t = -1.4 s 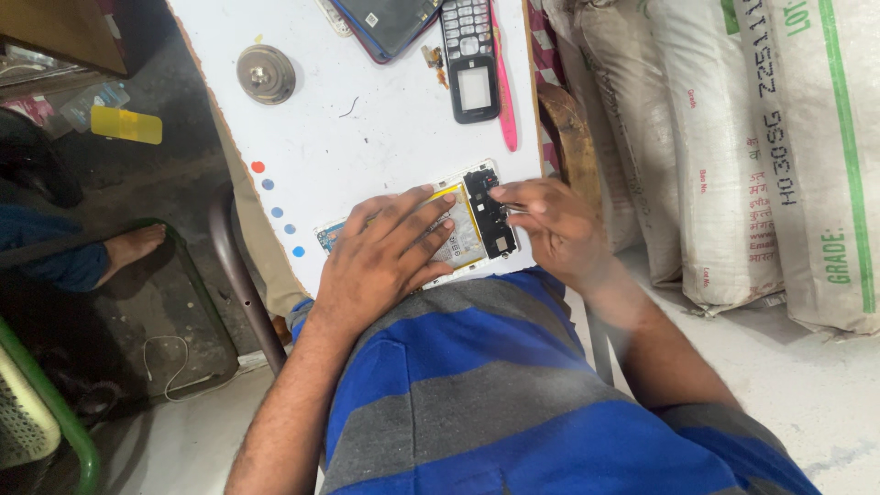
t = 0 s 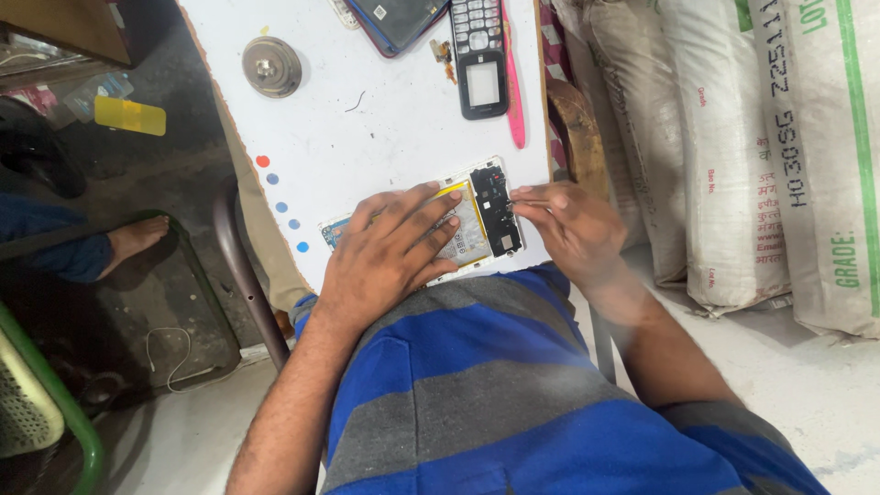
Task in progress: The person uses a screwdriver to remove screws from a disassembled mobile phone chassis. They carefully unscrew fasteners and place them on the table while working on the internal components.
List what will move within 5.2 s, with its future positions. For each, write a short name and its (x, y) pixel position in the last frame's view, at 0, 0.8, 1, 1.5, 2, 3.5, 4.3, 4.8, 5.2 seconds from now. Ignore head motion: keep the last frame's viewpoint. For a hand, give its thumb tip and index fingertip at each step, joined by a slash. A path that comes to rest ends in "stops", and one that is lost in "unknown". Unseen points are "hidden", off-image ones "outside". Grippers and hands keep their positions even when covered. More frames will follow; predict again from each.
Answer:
thin copper-colored screwdriver: (533, 202) (534, 204) (536, 206) (532, 214) (536, 206) (538, 207) (436, 135) (405, 102) (401, 102)
left hand: (455, 271)/(453, 222) (453, 271)/(452, 223) (451, 274)/(450, 226) (396, 293)/(379, 259) (398, 292)/(382, 255) (396, 287)/(381, 255) (394, 297)/(379, 259) stops
right hand: (518, 207)/(526, 184) (523, 203)/(523, 194) (519, 205)/(527, 197) (520, 211)/(543, 201) (518, 206)/(531, 190) (524, 209)/(547, 190) (430, 146)/(462, 108) (399, 117)/(426, 72) (397, 118)/(424, 69)

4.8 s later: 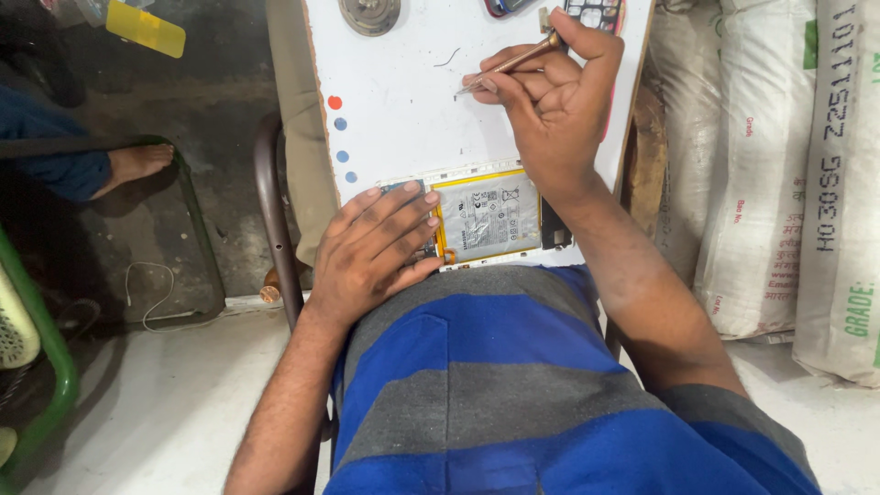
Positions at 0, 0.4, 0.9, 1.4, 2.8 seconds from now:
thin copper-colored screwdriver: (512, 62) (508, 61) (568, 126) (560, 161) (551, 168)
left hand: (439, 267)/(433, 225) (438, 269)/(430, 228) (450, 231)/(443, 204) (501, 193)/(493, 177) (497, 192)/(491, 181)
right hand: (496, 77)/(550, 32) (494, 77)/(548, 29) (550, 139)/(623, 98) (556, 172)/(617, 129) (534, 184)/(606, 142)

